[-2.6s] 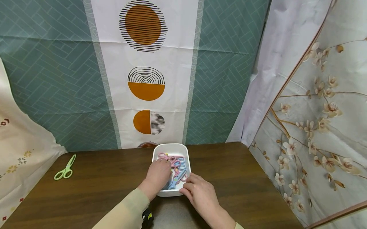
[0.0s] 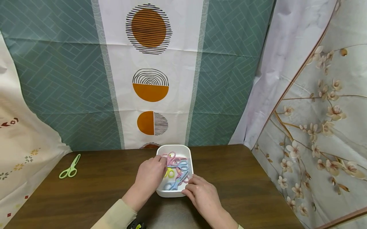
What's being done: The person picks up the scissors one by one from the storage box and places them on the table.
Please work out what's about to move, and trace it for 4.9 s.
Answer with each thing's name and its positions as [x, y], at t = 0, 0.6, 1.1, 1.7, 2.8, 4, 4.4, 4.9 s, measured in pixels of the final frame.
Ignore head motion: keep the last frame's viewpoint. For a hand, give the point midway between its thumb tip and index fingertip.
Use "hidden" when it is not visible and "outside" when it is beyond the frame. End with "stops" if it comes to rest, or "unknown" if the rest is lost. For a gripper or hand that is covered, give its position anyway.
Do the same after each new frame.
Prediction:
pink scissors: [167, 161] [159, 166] [148, 174] [136, 182] [132, 190] [139, 192] [124, 190] [125, 190]
left hand: [164, 167] [153, 171] [143, 178] [132, 187] [128, 194] [137, 192] [145, 200] [144, 202]

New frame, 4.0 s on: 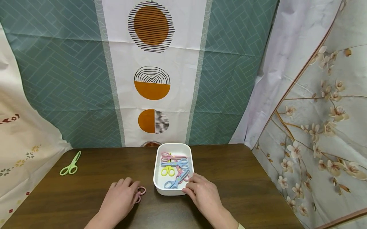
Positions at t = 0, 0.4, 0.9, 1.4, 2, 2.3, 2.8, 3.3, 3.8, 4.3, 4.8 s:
pink scissors: [139, 190] [125, 188] [125, 188] [128, 186] [125, 184] [123, 183] [120, 180] [113, 175] [107, 171] [106, 169] [103, 165]
left hand: [138, 190] [146, 198] [145, 200] [140, 201] [134, 202] [134, 198] [129, 195] [122, 190] [116, 184] [113, 182] [108, 178]

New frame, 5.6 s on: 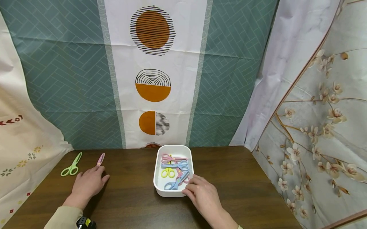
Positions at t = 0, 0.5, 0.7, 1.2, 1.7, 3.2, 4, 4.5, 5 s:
pink scissors: [99, 163] [95, 162] [93, 162] [92, 162] stops
left hand: [103, 174] [100, 173] [98, 173] [96, 173] [96, 173] [106, 169] [136, 169] [148, 174] [159, 179]

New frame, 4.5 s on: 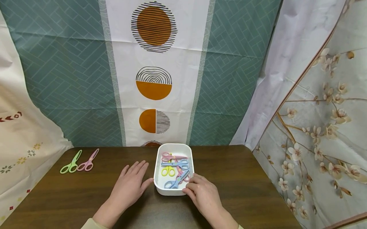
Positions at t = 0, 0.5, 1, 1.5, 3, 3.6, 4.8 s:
light blue scissors: [178, 180] [178, 180] [178, 180] [178, 180] [179, 179] [179, 179] [175, 164]
left hand: [148, 173] [159, 178] [169, 179] [174, 181] [173, 185] [172, 184] [168, 172]

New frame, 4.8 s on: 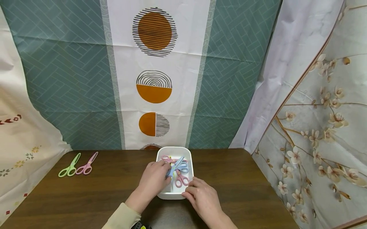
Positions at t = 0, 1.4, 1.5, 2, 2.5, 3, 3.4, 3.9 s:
light blue scissors: [174, 167] [148, 176] [146, 177] [139, 178] [136, 183] [134, 185] stops
left hand: [168, 175] [142, 184] [140, 185] [133, 187] [129, 193] [128, 196] [128, 196] [130, 193]

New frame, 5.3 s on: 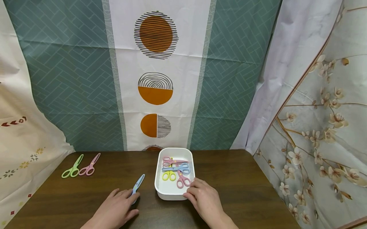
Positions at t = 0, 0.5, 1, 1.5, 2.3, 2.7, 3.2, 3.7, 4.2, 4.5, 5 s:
light blue scissors: [136, 186] [137, 186] [137, 185] [134, 183] [128, 177] [125, 174] [124, 173] [121, 171] [117, 168] [115, 166] [111, 164]
left hand: [137, 206] [138, 205] [139, 204] [137, 200] [132, 192] [131, 189] [129, 187] [126, 184] [122, 179] [120, 176] [115, 175]

